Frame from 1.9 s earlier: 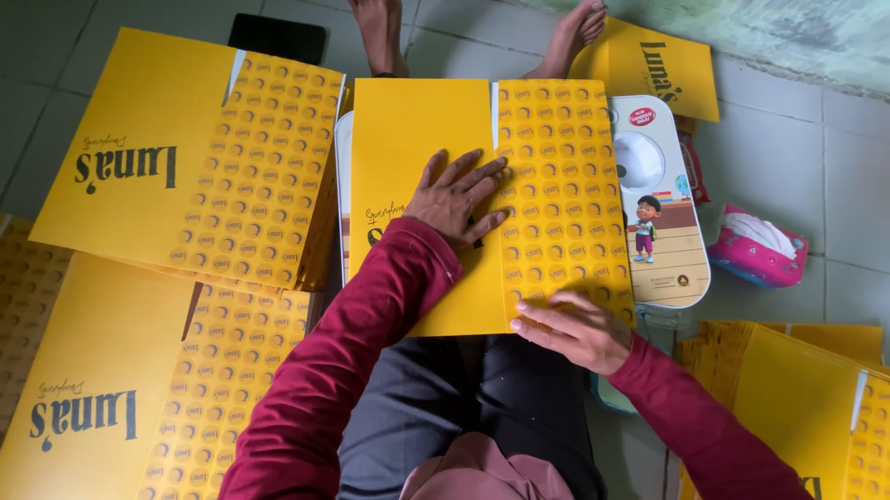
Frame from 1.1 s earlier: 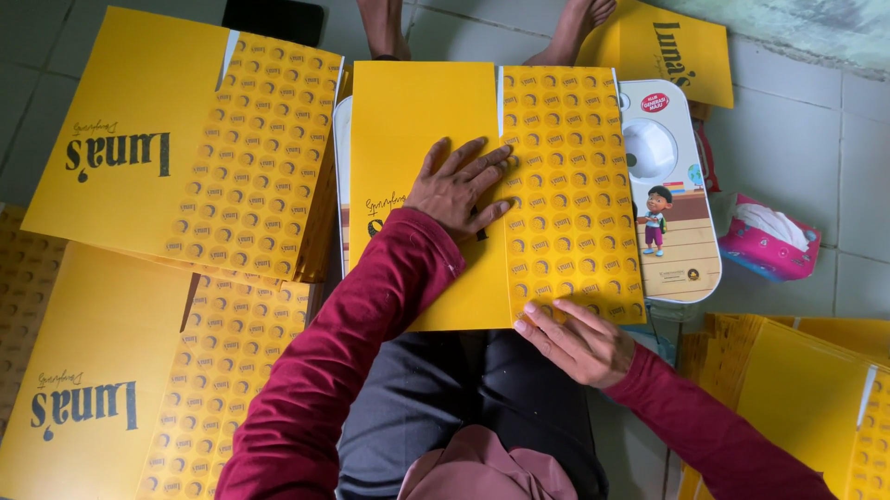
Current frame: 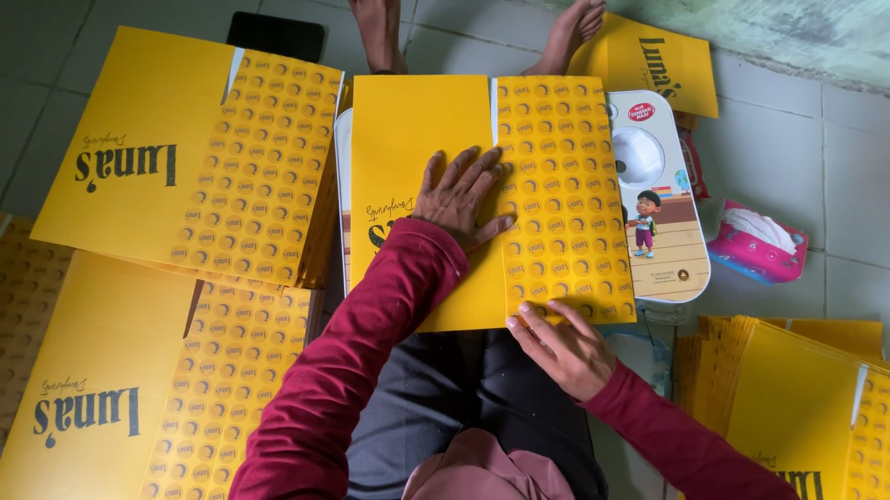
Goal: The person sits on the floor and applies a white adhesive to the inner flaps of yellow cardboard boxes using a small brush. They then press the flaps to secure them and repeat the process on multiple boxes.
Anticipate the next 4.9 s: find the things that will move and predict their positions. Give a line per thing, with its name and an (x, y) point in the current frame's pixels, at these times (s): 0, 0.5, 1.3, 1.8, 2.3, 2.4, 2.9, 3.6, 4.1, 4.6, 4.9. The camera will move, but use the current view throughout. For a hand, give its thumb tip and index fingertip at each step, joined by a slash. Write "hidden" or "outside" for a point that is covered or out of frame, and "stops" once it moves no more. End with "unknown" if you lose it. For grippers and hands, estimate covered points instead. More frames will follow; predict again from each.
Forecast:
crumpled white tissue: hidden (553, 309) (508, 306) (508, 316) (503, 298) (505, 302) (498, 205) (496, 175) (550, 171) stops
left hand: (512, 219)/(500, 172) (515, 250)/(498, 178) (511, 250)/(496, 178) (505, 247)/(496, 181) (505, 242)/(495, 183) (505, 241)/(494, 184) (485, 185)/(494, 173) stops
right hand: (532, 341)/(512, 327) (522, 346)/(529, 305) (514, 323)/(497, 313) (515, 332)/(500, 326) (514, 315)/(498, 311) (519, 322)/(505, 315) (520, 240)/(498, 223) (523, 196)/(499, 183) (563, 198)/(550, 175) stops

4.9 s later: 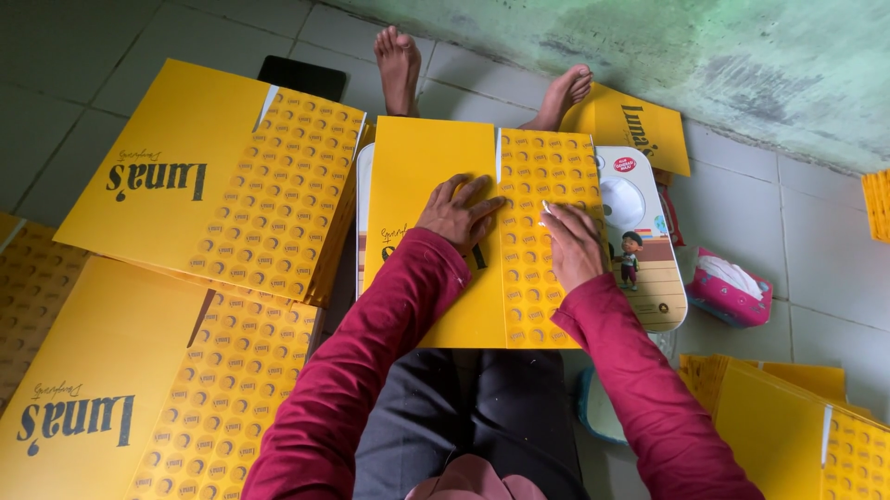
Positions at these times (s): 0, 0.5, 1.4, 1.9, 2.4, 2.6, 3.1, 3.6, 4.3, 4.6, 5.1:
yellow Luna's cardboard box: (488, 232) (489, 232) (488, 232) (489, 229) (490, 235) (497, 241) (445, 281) (176, 438) (176, 400) (184, 362) (184, 362)
yellow Luna's cardboard box: (809, 444) (809, 444) (809, 444) (809, 444) (809, 444) (809, 444) (809, 444) (809, 444) (809, 444) (809, 444) outside
crumpled white tissue: (547, 208) (496, 244) hidden hidden hidden (541, 420) (580, 354) (314, 486) (334, 454) (578, 437) (672, 487)
left hand: (488, 218)/(501, 200) (488, 221)/(501, 201) (488, 213)/(499, 193) (488, 210)/(499, 190) (450, 180)/(460, 154) (415, 225)/(407, 197) (315, 379)/(307, 379) outside (55, 491)/outside (452, 428)/(459, 398) (683, 492)/(679, 472)
right hand: (554, 235)/(546, 216) (520, 267)/(494, 251) (521, 245)/(499, 219) (520, 276)/(501, 250) (516, 336)/(499, 315) (556, 435)/(538, 432) (589, 341)/(572, 337) outside (321, 476)/(317, 471) (570, 429)/(582, 450) outside/(699, 499)

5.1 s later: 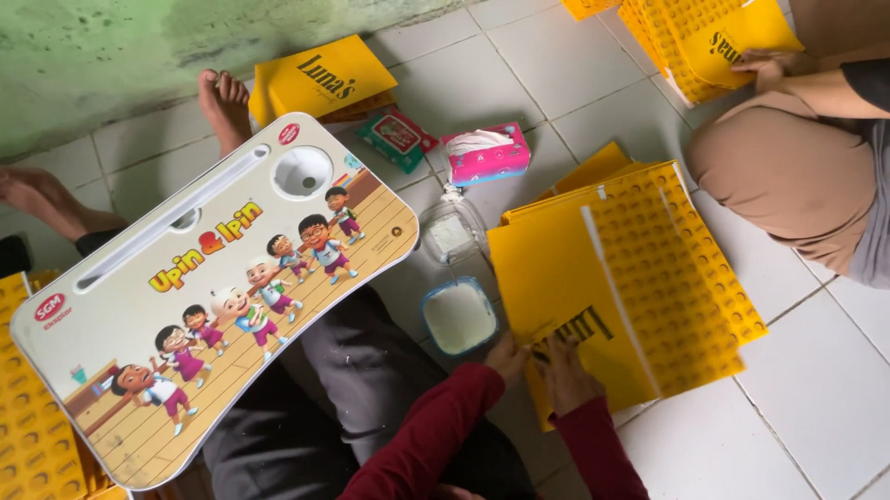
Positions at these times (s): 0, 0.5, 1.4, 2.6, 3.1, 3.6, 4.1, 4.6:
yellow Luna's cardboard box: (626, 299) (461, 253) (136, 343) (128, 331) (148, 318) stops
crumpled white tissue: (513, 350) (602, 327) (355, 331) (319, 203) stops
small glue brush: hidden hidden hidden hidden (433, 258) (448, 301) (452, 295) (436, 323)
left hand: (529, 345)/(529, 328) (331, 339)/(335, 315) (233, 457)/(247, 425) (170, 425)/(180, 409) (176, 422)/(182, 409) (175, 422)/(162, 409) stops
right hand: (547, 370)/(553, 335) (591, 298)/(590, 283) (292, 363)/(258, 338) (417, 264)/(419, 244) (442, 260)/(436, 255) (450, 305)/(448, 301) (467, 283)/(466, 282) (426, 324)/(429, 324)

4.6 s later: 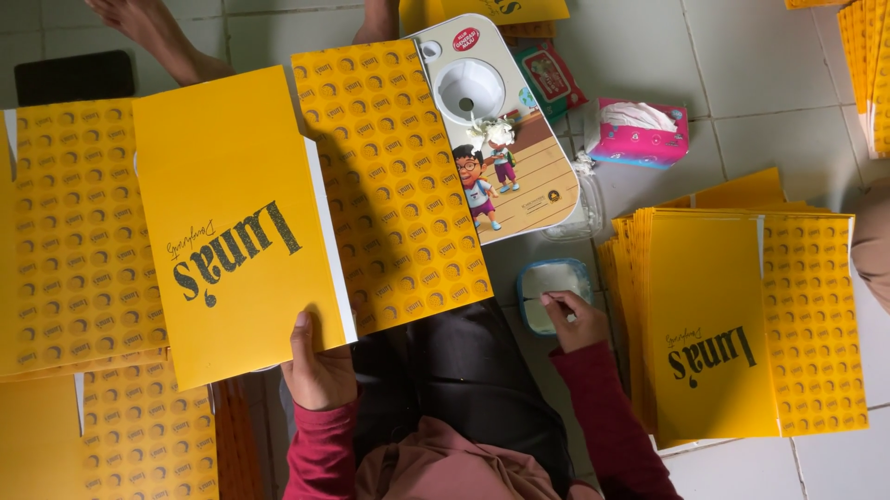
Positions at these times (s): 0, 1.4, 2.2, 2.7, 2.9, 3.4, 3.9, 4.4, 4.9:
yellow Luna's cardboard box: (313, 208) (289, 218) (291, 213) (281, 214) (281, 215) (286, 214) stops
small glue brush: (553, 303) (324, 284) (315, 292) (330, 372) (332, 296) (325, 290) (314, 197) (322, 187) (326, 218)
left hand: (302, 320)/(279, 299) (320, 317)/(308, 297) (325, 320)/(314, 299) (317, 324)/(319, 305) (317, 325)/(323, 308) (319, 322)/(317, 300) (317, 323)/(320, 307) (319, 322)/(320, 303) (319, 321)/(326, 308)
right hand: (545, 301)/(543, 301) (344, 267)/(335, 273) (347, 284)/(326, 290) (342, 352)/(347, 366) (368, 281)/(350, 289) (342, 288)/(337, 290) (323, 187)/(324, 192) (331, 173)/(326, 182) (342, 209)/(333, 216)

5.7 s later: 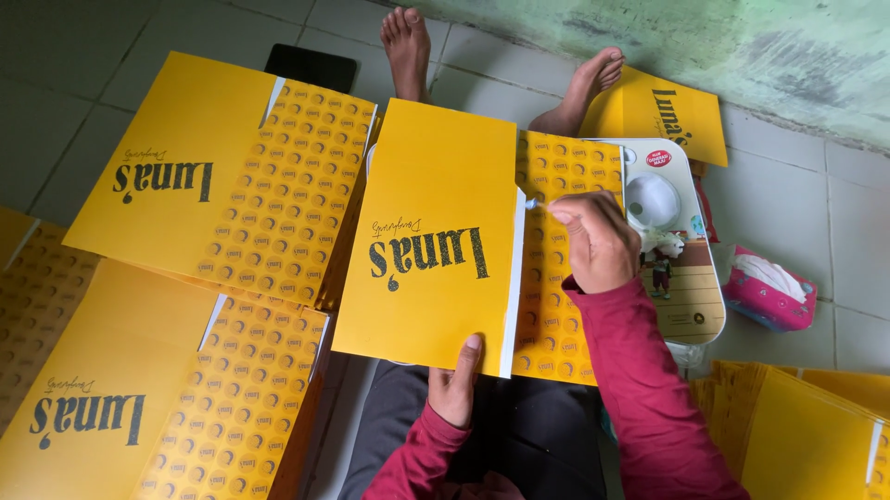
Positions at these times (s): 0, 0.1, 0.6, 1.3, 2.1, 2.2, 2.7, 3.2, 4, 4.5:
yellow Luna's cardboard box: (484, 244) (486, 244) (485, 245) (484, 249) (485, 247) (488, 248) (485, 251) (490, 255) (485, 257) (481, 264)
small glue brush: (545, 206) (534, 212) (531, 222) (526, 259) (526, 312) (524, 341) (524, 365) (524, 341) (538, 421) (532, 408)
left hand: (474, 341)/(475, 330) (475, 340)/(474, 323) (474, 341)/(475, 329) (472, 342)/(471, 323) (473, 340)/(469, 316) (474, 340)/(470, 317) (472, 343)/(470, 325) (476, 327)/(466, 312) (459, 349)/(458, 344) (467, 345)/(460, 364)
right hand: (561, 207)/(552, 210) (554, 210)/(541, 211) (547, 217)/(540, 222) (545, 258)/(537, 264) (549, 315)/(537, 326) (547, 342)/(538, 355) (549, 371)/(538, 379) (548, 354)/(527, 360) (560, 435)/(565, 440) (542, 428)/(548, 433)

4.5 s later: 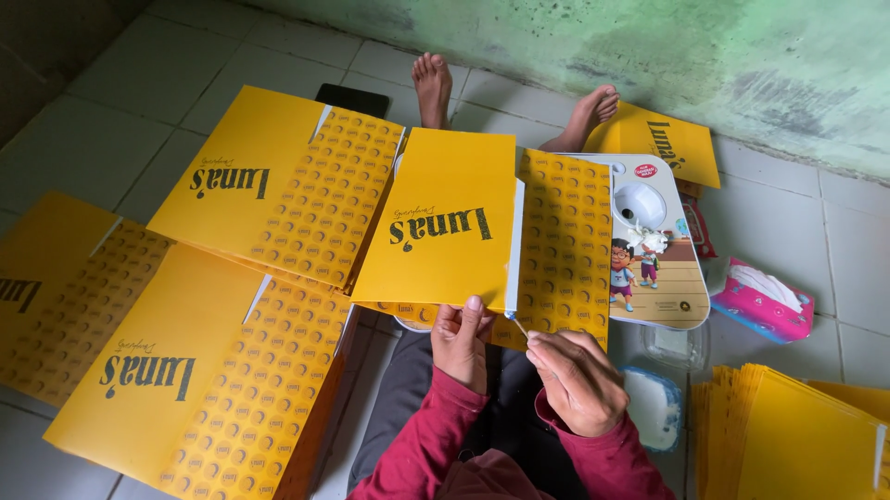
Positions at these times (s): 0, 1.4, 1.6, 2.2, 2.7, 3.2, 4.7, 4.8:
yellow Luna's cardboard box: (487, 233) (508, 230) (505, 231) (502, 228) (507, 230) (497, 229) (486, 235) (490, 230)
crumpled white tissue: (645, 240) (645, 240) (645, 240) (645, 240) (645, 240) (645, 240) (608, 270) (576, 272)
small glue brush: (521, 328) (683, 342) hidden hidden hidden hidden hidden hidden
left hand: (474, 299)/(468, 318) (453, 297)/(464, 286) (459, 298)/(459, 285) (461, 289)/(462, 286) (462, 294)/(449, 278) (435, 278)/(442, 272) (441, 301)/(439, 292) (448, 294)/(447, 284)
right hand: (530, 348)/(533, 343) (677, 351)/(687, 344) (715, 297)/(725, 281) (663, 240)/(665, 235) (782, 310)/(767, 309) (698, 324)/(698, 320) (614, 267)/(610, 254) (574, 271)/(566, 258)

